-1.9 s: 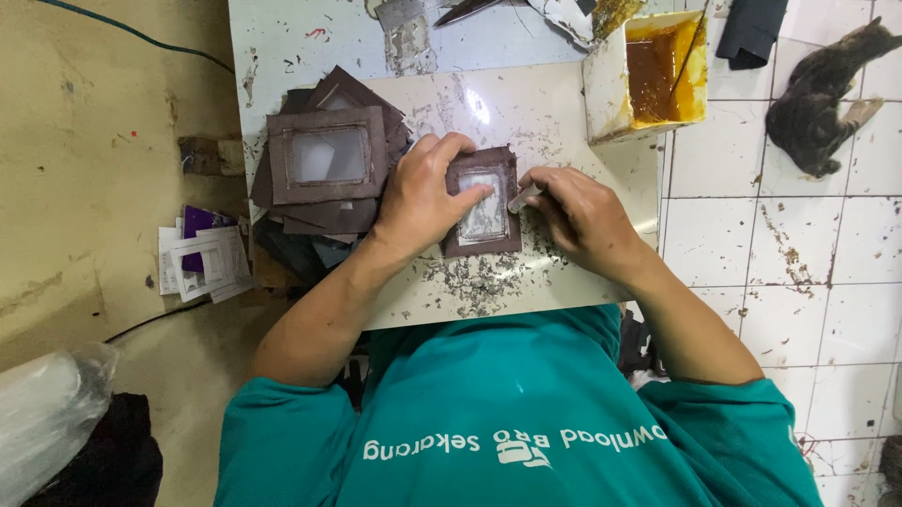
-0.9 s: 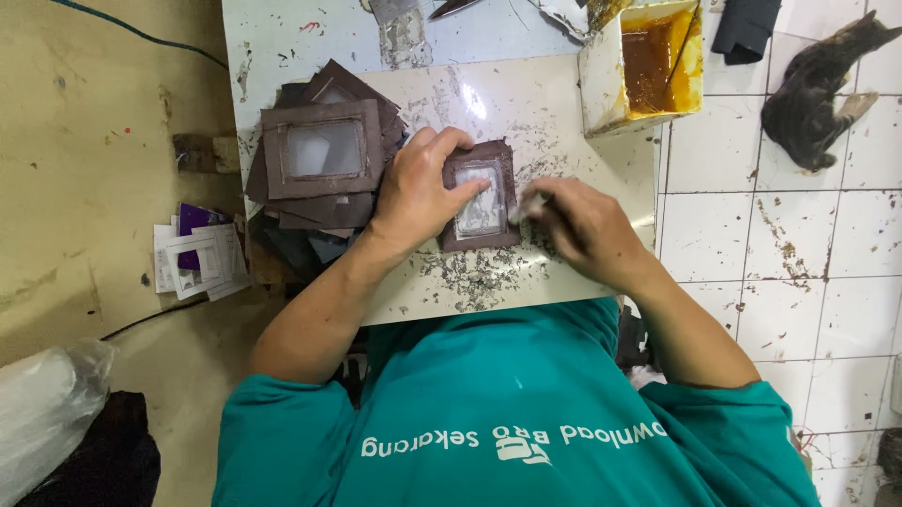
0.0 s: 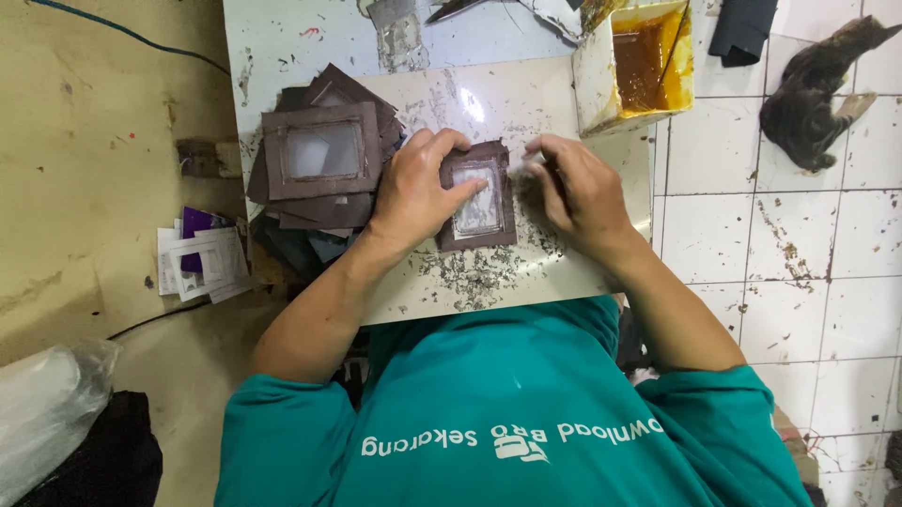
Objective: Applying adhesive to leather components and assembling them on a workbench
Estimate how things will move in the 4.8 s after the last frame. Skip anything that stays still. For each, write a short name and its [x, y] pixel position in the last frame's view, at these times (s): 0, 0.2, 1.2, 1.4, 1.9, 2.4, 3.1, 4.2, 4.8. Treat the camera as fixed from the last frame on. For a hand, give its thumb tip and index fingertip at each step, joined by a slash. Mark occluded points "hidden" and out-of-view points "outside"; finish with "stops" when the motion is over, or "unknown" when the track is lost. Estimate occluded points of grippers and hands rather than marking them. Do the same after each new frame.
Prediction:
white glue brush: [527, 165] [517, 156] [515, 221] [525, 218] [514, 222] [514, 215] [547, 204] [537, 134] [483, 94]
brown leather window piece: [476, 197] [478, 198] [475, 196] [476, 198] [475, 197] [476, 196] [479, 196] [453, 194] outside
left hand: [479, 187]/[468, 149] [478, 187]/[468, 150] [479, 188]/[469, 150] [479, 190]/[468, 151] [479, 189]/[469, 150] [478, 189]/[469, 152] [478, 187]/[467, 153] [434, 159]/[434, 141] outside
right hand: [533, 168]/[530, 149] [522, 157]/[519, 138] [518, 223]/[508, 206] [528, 219]/[522, 200] [518, 226]/[508, 205] [517, 223]/[511, 199] [548, 206]/[542, 189] [553, 137]/[554, 119] [497, 93]/[493, 83]

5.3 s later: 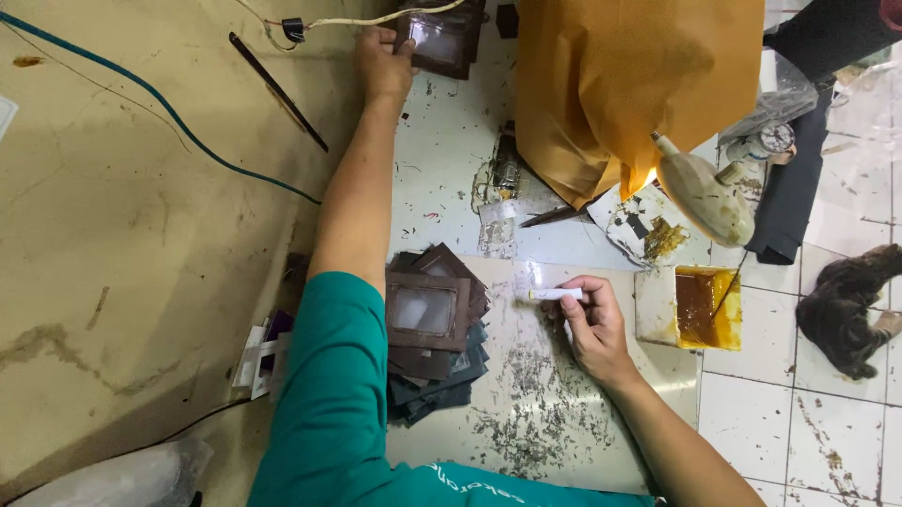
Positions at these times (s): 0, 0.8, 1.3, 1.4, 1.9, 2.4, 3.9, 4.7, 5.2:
white glue brush: [554, 294] [549, 293] [548, 330] [540, 353] [737, 354] [714, 312] [576, 332] [570, 377] [583, 362]
brown leather window piece: [421, 310] [421, 310] [428, 319] [426, 316] [412, 305] [431, 337] [529, 365] stops
left hand: [411, 41]/[398, 37] [382, 58]/[377, 65] [442, 324]/[435, 291] [436, 339]/[432, 290] [439, 326]/[434, 271] [443, 339]/[440, 322] [534, 353]/[532, 324] stops
right hand: [566, 300]/[563, 288] [565, 296]/[562, 286] [550, 336]/[551, 321] [546, 358]/[544, 343] [737, 358]/[752, 346] [718, 308]/[715, 303] [582, 331]/[579, 319] [573, 375]/[571, 361] [587, 366]/[584, 351]

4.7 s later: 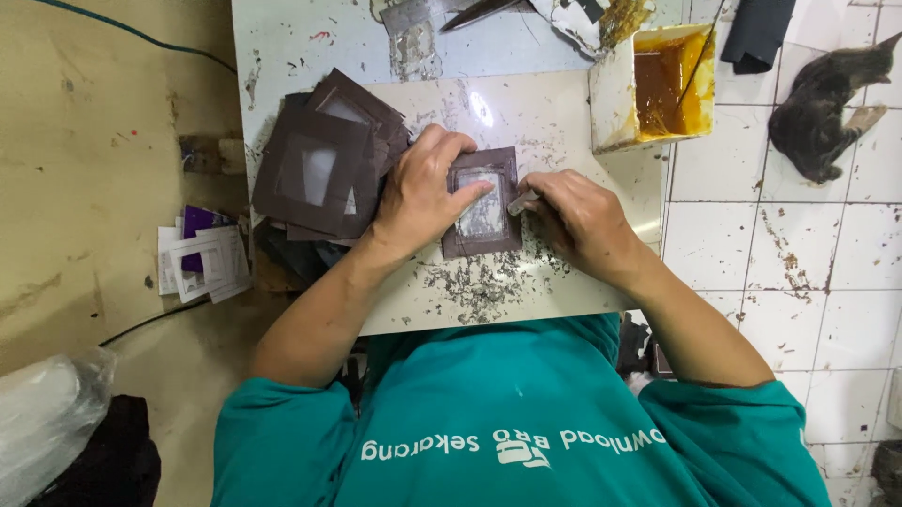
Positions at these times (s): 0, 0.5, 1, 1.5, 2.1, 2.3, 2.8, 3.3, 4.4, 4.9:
white glue brush: [523, 201] [536, 181] [518, 159] [519, 223] [541, 190] [526, 159] [514, 171] [522, 163] [517, 241] [545, 220]
right hand: [526, 199]/[522, 183] [541, 185]/[536, 167] [526, 157]/[522, 144] [524, 225]/[517, 207] [552, 195]/[547, 177] [533, 162]/[531, 146] [522, 167]/[512, 152] [530, 170]/[525, 148] [521, 248]/[515, 229] [552, 229]/[544, 207]

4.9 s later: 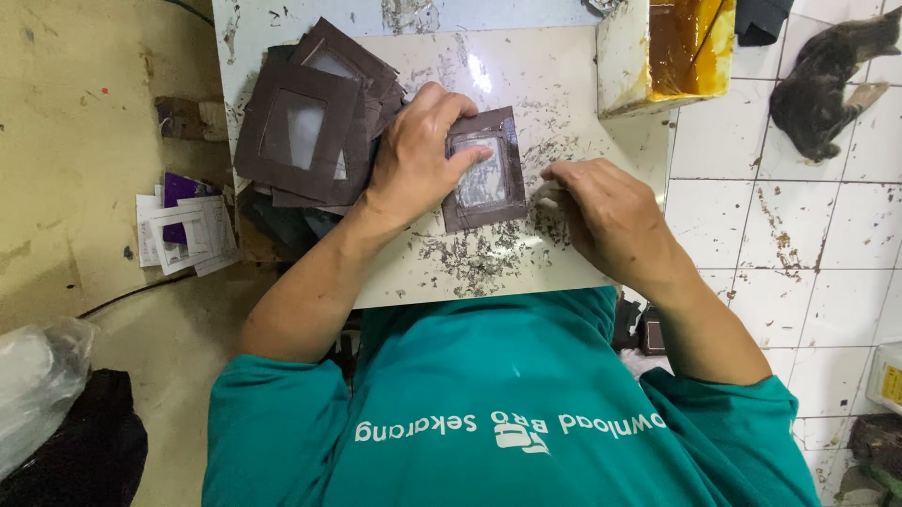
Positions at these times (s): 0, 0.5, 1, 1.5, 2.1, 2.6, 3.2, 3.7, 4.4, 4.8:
white glue brush: [548, 187] [546, 201] [554, 154] [517, 94] [517, 91] [518, 88] [516, 91] [521, 129] [726, 84] [702, 27]
brown leather window piece: [482, 170] [484, 169] [482, 172] outside outside outside outside stops
brown leather window piece: [296, 130] [296, 130] [296, 130] [296, 130] [296, 130] [296, 130] [296, 130] [296, 130] [316, 151] [469, 159]
left hand: [489, 155]/[472, 115] [489, 155]/[472, 114] [478, 150]/[476, 114] outside outside outside outside [324, 144]/[299, 59] [318, 133]/[313, 121] [415, 143]/[428, 126]
right hand: [555, 198]/[547, 174] [565, 208]/[547, 185] [566, 158]/[566, 142] [532, 95]/[526, 82] [532, 90]/[529, 77] [531, 89]/[528, 77] [532, 90]/[530, 79] [532, 129]/[531, 117] [734, 90]/[750, 67] [710, 31]/outside

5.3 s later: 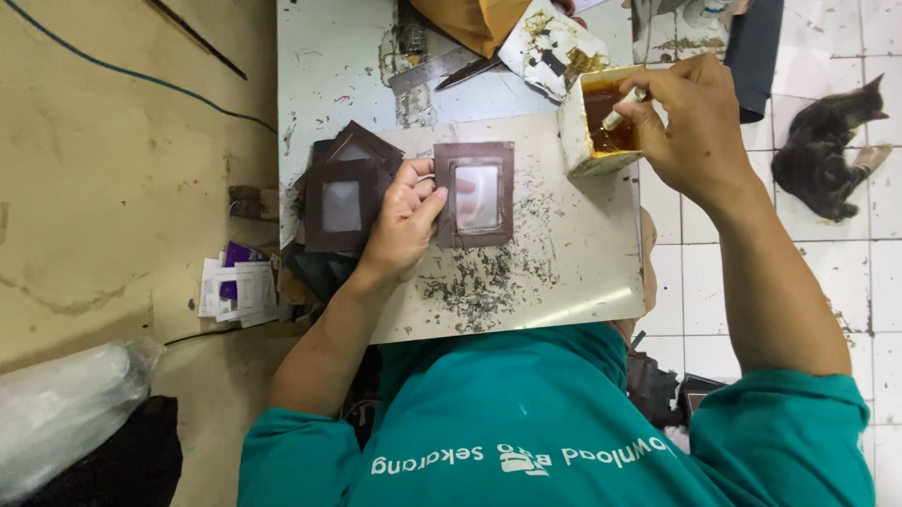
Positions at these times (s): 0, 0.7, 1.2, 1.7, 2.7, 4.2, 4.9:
white glue brush: [623, 108] [634, 111] [632, 115] [659, 129] [502, 179] stops
brown leather window piece: [475, 194] [471, 217] [472, 223] stops
left hand: [447, 188]/[449, 171] [465, 202]/[469, 174] [472, 200]/[464, 176] [480, 209]/[469, 180] [478, 214]/[468, 181] [475, 197]/[483, 180] [476, 200]/[478, 181]
right hand: [626, 104]/[625, 89] [637, 103]/[634, 92] [633, 108]/[631, 93] [675, 116]/[660, 100] [508, 174]/[505, 162] stops

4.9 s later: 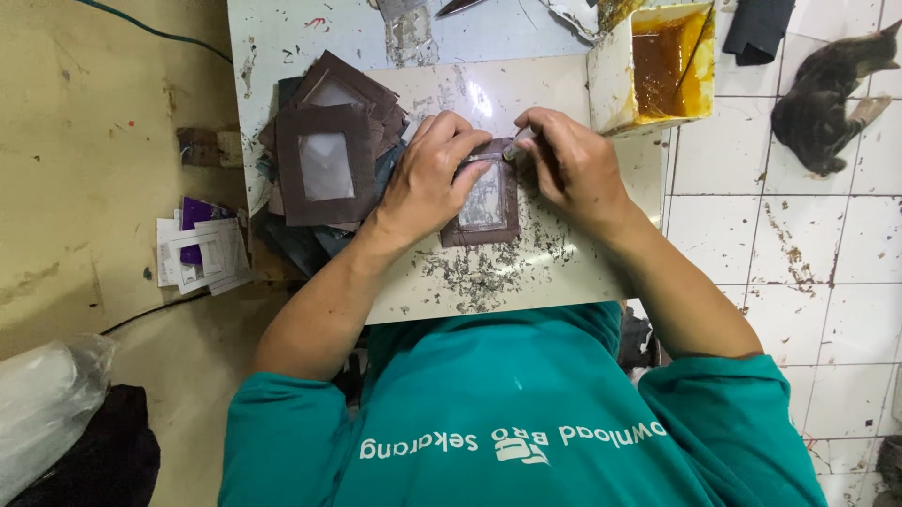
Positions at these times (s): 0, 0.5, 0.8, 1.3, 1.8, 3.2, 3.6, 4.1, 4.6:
white glue brush: [517, 144] [524, 183] [525, 167] [518, 172] [522, 184] [693, 88] [535, 194] [523, 203] [525, 201]
left hand: [486, 163]/[489, 139] [491, 173]/[488, 139] [490, 174]/[487, 140] [490, 173]/[486, 140] [489, 173]/[487, 140] [493, 175]/[486, 122] [492, 201]/[490, 154] [498, 203]/[485, 151] [499, 203]/[486, 154]
right hand: [525, 139]/[521, 123] [526, 182]/[519, 169] [530, 166]/[529, 152] [527, 172]/[512, 157] [527, 185]/[522, 169] [699, 82]/[685, 72] [538, 194]/[536, 178] [527, 207]/[525, 189] [527, 204]/[529, 189]

